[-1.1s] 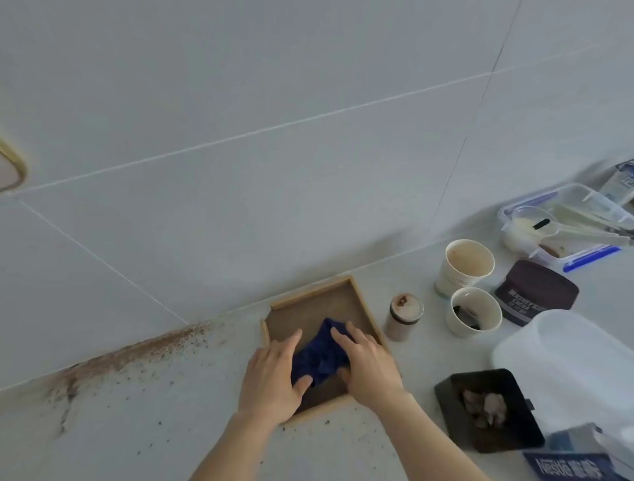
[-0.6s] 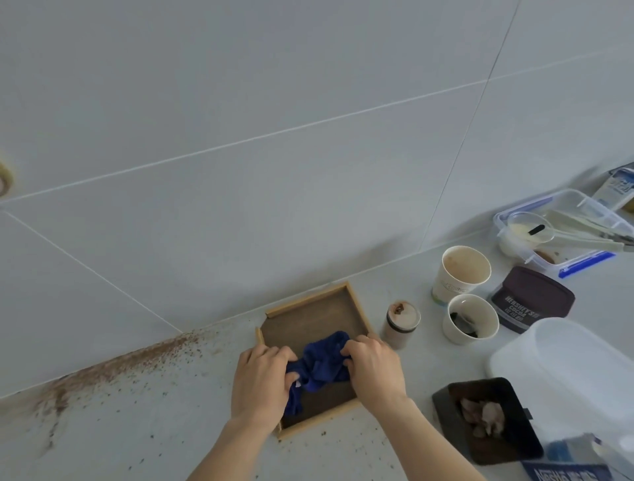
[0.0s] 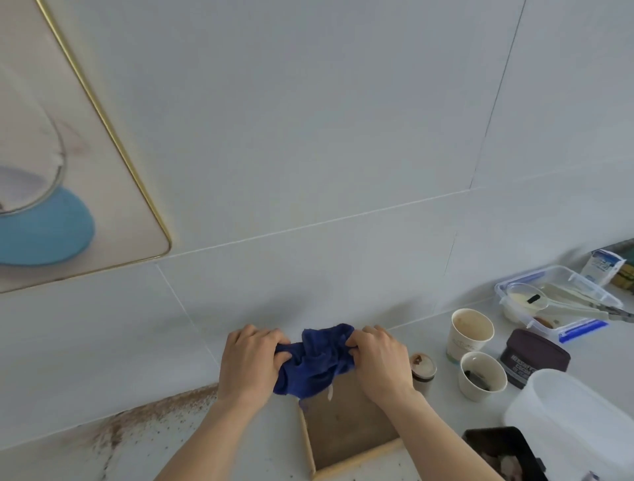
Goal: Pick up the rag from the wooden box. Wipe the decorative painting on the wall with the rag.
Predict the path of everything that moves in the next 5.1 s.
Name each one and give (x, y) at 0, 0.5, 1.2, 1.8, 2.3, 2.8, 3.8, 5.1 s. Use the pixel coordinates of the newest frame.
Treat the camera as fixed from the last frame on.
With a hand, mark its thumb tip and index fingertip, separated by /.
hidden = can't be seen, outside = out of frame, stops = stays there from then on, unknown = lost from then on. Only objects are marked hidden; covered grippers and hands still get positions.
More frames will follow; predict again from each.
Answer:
dark blue rag: (315, 361) (190, 332) outside outside (85, 179) (40, 77) (70, 190) outside
left hand: (286, 351)/(287, 352) (157, 303)/(159, 306) outside outside outside outside outside outside
right hand: (361, 349)/(353, 349) (263, 290)/(250, 292) outside (48, 124)/outside (96, 201)/(84, 191) (70, 100)/(60, 98) (106, 195)/(73, 191) outside

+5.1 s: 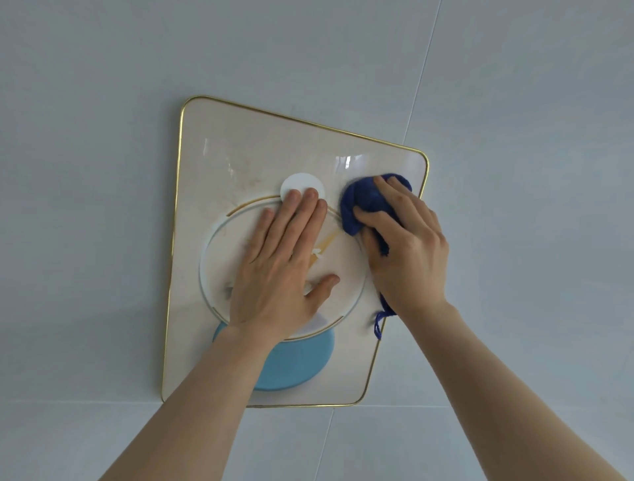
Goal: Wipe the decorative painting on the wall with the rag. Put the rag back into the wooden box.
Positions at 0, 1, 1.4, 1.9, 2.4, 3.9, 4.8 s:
dark blue rag: (371, 205) (362, 306) (289, 203) (228, 222) (234, 167) (299, 272) outside
left hand: (331, 270)/(311, 200) (324, 276)/(314, 198) (255, 261)/(183, 159) (237, 255)/(175, 164) (246, 266)/(176, 164) (246, 272)/(175, 163) outside
right hand: (372, 219)/(364, 214) (370, 318)/(353, 313) (293, 215)/(280, 203) (237, 241)/(219, 243) (246, 181)/(228, 179) (311, 300)/(288, 284) outside

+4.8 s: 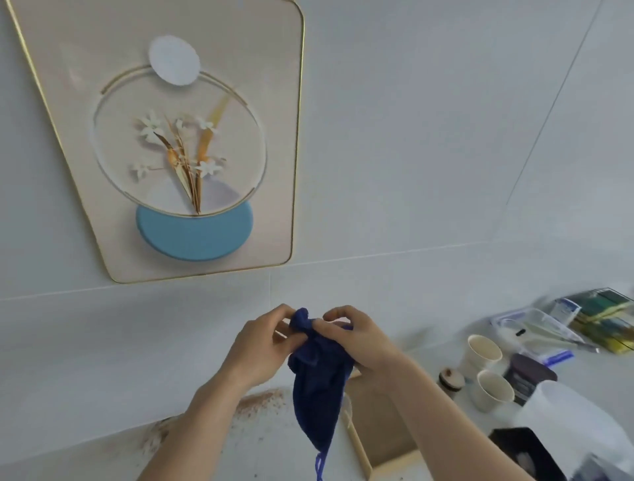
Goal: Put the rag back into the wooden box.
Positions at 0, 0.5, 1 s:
dark blue rag: (319, 377) (396, 384) (396, 402)
left hand: (301, 336)/(303, 329) (376, 350)/(377, 356) (385, 399)/(383, 382)
right hand: (312, 324)/(322, 321) (404, 381)/(401, 366) (413, 400)/(400, 387)

